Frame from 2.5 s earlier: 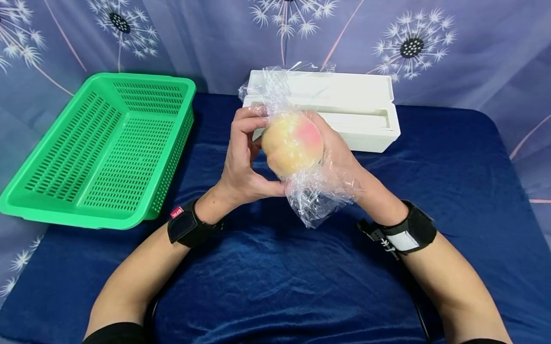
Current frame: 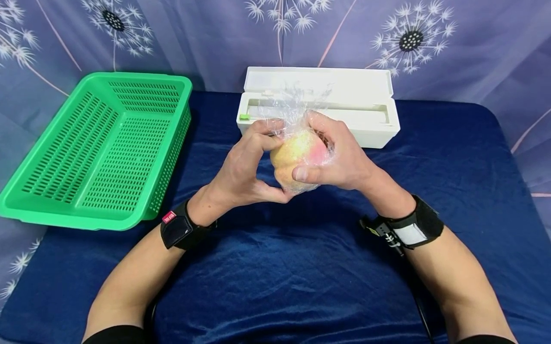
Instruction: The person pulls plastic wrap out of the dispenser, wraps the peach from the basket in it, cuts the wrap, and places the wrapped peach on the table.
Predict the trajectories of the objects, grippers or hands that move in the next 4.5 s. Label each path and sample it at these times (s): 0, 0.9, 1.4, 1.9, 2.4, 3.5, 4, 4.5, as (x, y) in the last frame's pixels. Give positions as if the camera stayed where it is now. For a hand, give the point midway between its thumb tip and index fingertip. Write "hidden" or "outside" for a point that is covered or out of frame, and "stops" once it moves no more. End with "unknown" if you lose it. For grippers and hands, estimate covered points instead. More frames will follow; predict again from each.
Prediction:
yellow-pink peach: (299, 160) (301, 166) (302, 168) (301, 169) (301, 167) (296, 160) (276, 174) (274, 194)
clear plastic wrap sheet: (298, 145) (301, 150) (302, 151) (302, 151) (302, 150) (296, 145) (297, 167) (299, 202)
left hand: (292, 166) (292, 172) (292, 173) (292, 172) (290, 169) (286, 162) (274, 161) unknown
right hand: (295, 153) (302, 154) (305, 149) (306, 143) (319, 140) (317, 141) (293, 166) (287, 175)

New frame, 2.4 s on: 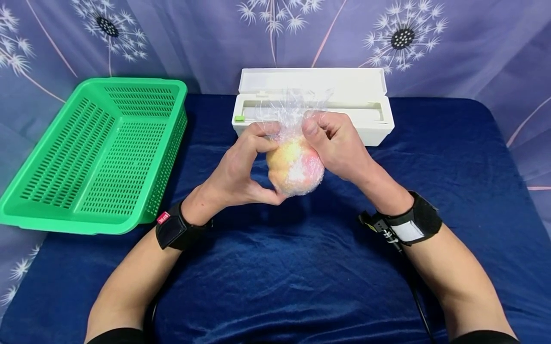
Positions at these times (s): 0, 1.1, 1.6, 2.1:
yellow-pink peach: (295, 167) (289, 160) (270, 174) (268, 194)
clear plastic wrap sheet: (295, 150) (289, 145) (291, 167) (292, 202)
left hand: (285, 169) (279, 163) (267, 161) unknown
right hand: (312, 140) (309, 141) (287, 166) (280, 175)

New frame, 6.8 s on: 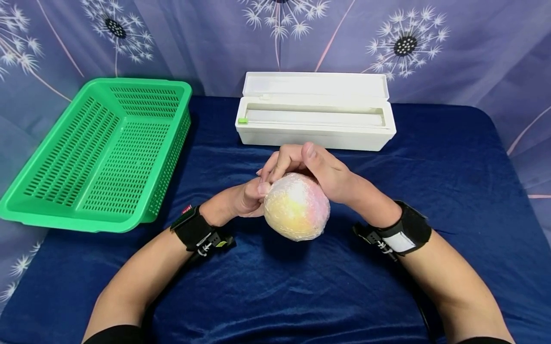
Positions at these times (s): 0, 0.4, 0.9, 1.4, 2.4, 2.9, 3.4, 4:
yellow-pink peach: (297, 206) (298, 205) (298, 198) (294, 183) (299, 160) (299, 157) (307, 162) (308, 170)
clear plastic wrap sheet: (297, 206) (298, 205) (298, 198) (294, 183) (300, 159) (300, 157) (307, 161) (308, 170)
right hand: (293, 170) (294, 162) (297, 143) (308, 127) (315, 147) (309, 159) (313, 162) (313, 173)

